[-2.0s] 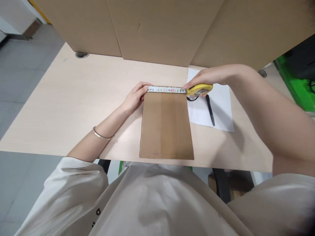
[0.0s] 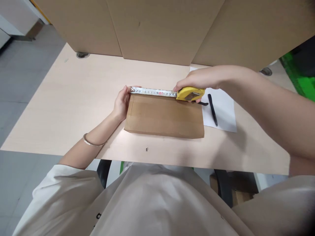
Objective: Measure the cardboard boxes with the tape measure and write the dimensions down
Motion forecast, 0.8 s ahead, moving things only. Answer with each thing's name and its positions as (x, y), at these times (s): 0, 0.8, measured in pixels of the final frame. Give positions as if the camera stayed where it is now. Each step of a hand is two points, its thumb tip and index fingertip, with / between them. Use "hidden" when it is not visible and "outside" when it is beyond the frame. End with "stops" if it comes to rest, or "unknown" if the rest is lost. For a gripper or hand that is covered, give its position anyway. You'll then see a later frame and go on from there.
yellow tape measure: (190, 94) (222, 94)
left hand: (127, 81)/(140, 90) (136, 88)/(138, 92)
right hand: (169, 92)/(179, 96) (204, 89)/(209, 101)

